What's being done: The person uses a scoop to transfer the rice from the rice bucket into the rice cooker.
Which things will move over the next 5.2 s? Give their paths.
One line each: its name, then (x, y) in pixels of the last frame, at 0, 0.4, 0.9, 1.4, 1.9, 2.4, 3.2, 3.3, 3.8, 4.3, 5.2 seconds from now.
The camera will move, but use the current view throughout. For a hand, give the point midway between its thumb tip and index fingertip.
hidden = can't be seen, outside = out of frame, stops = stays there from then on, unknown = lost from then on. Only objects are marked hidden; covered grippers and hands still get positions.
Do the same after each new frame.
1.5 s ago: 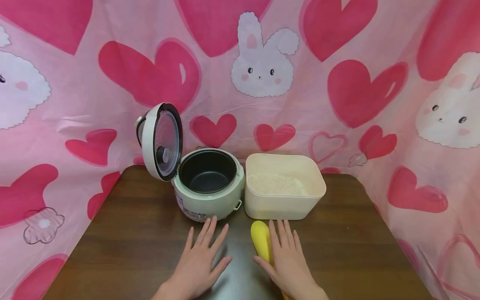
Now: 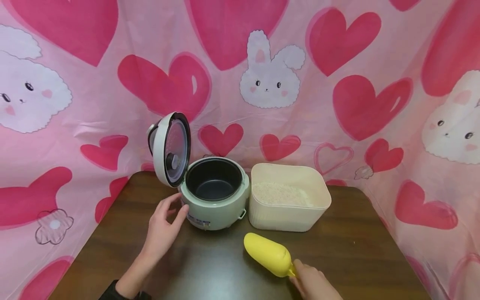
yellow plastic scoop: (274, 257) (280, 253) (287, 253) (306, 188) (303, 187) (299, 192) (279, 194) (281, 193) (298, 184) (283, 172) (237, 164)
left hand: (183, 202) (181, 175) stops
right hand: (291, 280) (300, 272) (307, 268) (323, 205) (320, 192) (316, 191) (292, 193) (297, 191) (321, 187) (305, 174) (255, 161)

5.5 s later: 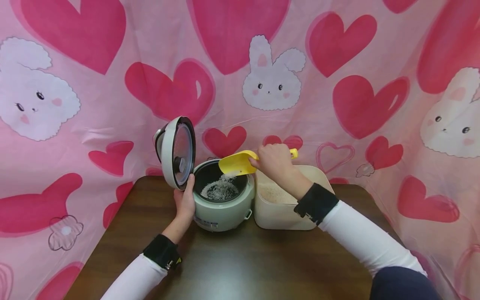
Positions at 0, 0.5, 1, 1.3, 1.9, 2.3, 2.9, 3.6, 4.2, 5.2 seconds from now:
yellow plastic scoop: (242, 163) (246, 164) (280, 164) (303, 179) (306, 187) (297, 191) (282, 191) (289, 184) (294, 179) (261, 169)
right hand: (258, 159) (265, 159) (300, 167) (323, 180) (319, 186) (307, 189) (293, 190) (305, 187) (313, 185) (280, 168)

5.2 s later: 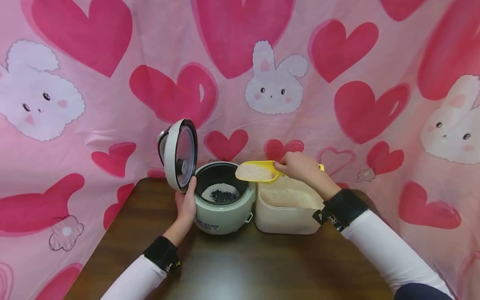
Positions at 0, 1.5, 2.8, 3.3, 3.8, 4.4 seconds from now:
yellow plastic scoop: (263, 172) (245, 159) (288, 172) (307, 191) (310, 193) (303, 197)
right hand: (282, 171) (258, 159) (304, 176) (323, 190) (324, 190) (312, 192)

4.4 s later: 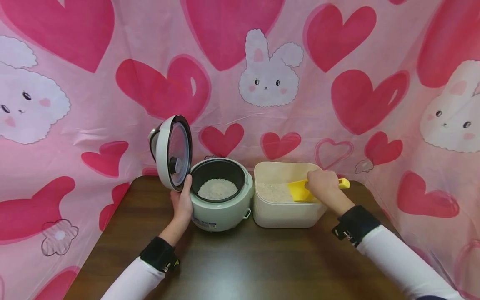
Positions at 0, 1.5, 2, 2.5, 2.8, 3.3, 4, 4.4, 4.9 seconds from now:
yellow plastic scoop: (301, 191) (286, 182) (295, 177) (296, 176) (287, 171) (263, 166) (249, 159) (246, 158) (240, 158)
right hand: (311, 186) (302, 184) (313, 182) (314, 180) (305, 175) (279, 166) (264, 157) (260, 154) (253, 157)

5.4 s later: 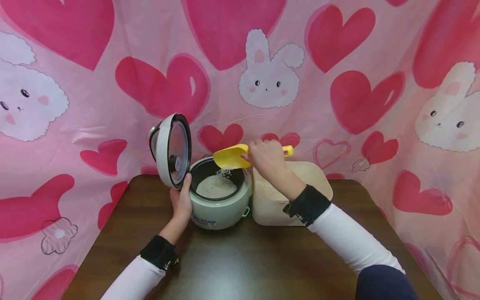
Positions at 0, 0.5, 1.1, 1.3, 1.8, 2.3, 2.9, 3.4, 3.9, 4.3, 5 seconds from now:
yellow plastic scoop: (237, 157) (242, 160) (280, 165) (290, 170) (305, 181) (307, 185) (301, 188) (287, 190) (280, 190) (282, 188) (290, 177)
right hand: (249, 155) (256, 160) (294, 168) (307, 175) (319, 183) (318, 184) (309, 185) (296, 188) (289, 187) (293, 185) (305, 178)

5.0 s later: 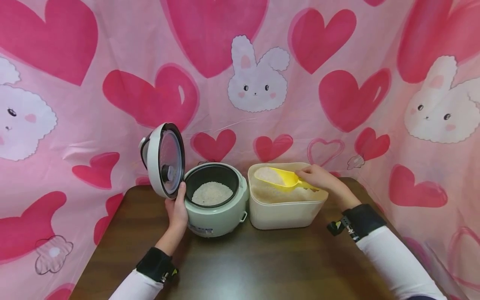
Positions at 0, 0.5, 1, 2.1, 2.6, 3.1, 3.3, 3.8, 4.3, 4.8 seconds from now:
yellow plastic scoop: (284, 179) (284, 177) (263, 170) (238, 167) (236, 166) (233, 165) (232, 164) (232, 165) (241, 167) (270, 170)
right hand: (299, 179) (300, 179) (278, 171) (251, 166) (249, 164) (247, 164) (245, 162) (244, 163) (257, 167) (286, 175)

